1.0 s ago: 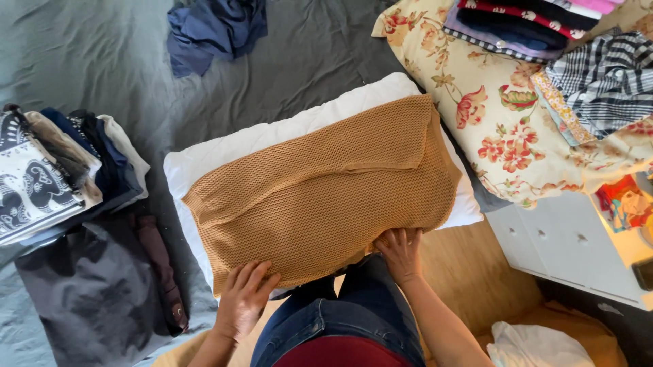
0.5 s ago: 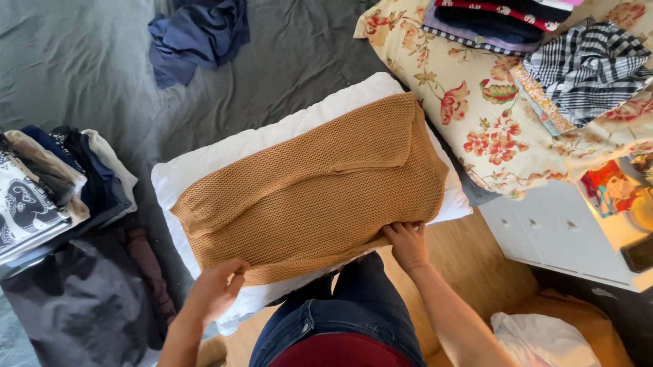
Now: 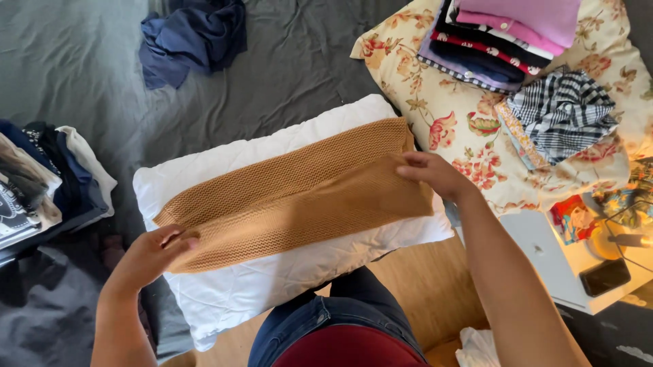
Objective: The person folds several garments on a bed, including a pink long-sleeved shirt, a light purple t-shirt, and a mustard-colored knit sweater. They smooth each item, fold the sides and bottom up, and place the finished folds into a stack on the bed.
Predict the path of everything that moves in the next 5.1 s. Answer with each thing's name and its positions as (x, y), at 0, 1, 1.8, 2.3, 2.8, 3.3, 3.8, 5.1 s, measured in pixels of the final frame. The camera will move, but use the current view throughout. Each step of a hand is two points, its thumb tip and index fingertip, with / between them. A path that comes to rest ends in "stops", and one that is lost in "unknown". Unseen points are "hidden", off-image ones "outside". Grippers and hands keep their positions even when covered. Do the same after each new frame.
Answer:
mustard knit sweater: (301, 199) (293, 195) (291, 193) (329, 185) (334, 180) (331, 184) (261, 193) (286, 192)
left hand: (193, 244)/(196, 238) (173, 220)/(171, 218) (179, 225)/(167, 226) (283, 223)/(274, 193) (244, 222)/(231, 206) (267, 202)/(254, 204) (177, 203)/(164, 194) (247, 186)/(246, 187)
right hand: (400, 171)/(396, 161) (406, 182)/(411, 171) (273, 218)/(269, 188) (289, 198)/(298, 179) (300, 189)/(301, 168) (282, 216)/(290, 183) (269, 216)/(265, 194) (315, 184)/(328, 171)

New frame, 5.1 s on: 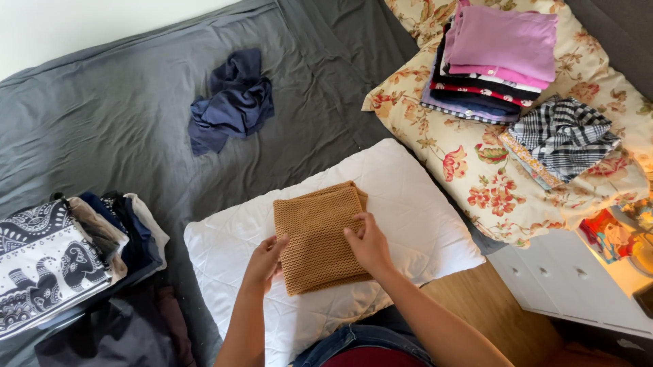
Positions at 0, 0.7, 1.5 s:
mustard knit sweater: (321, 238) (337, 211) (332, 249)
left hand: (286, 235)/(284, 237) (362, 266)/(361, 243) (317, 259)/(300, 231)
right hand: (348, 227)/(358, 215) (378, 204)/(350, 196) (361, 240)/(365, 226)

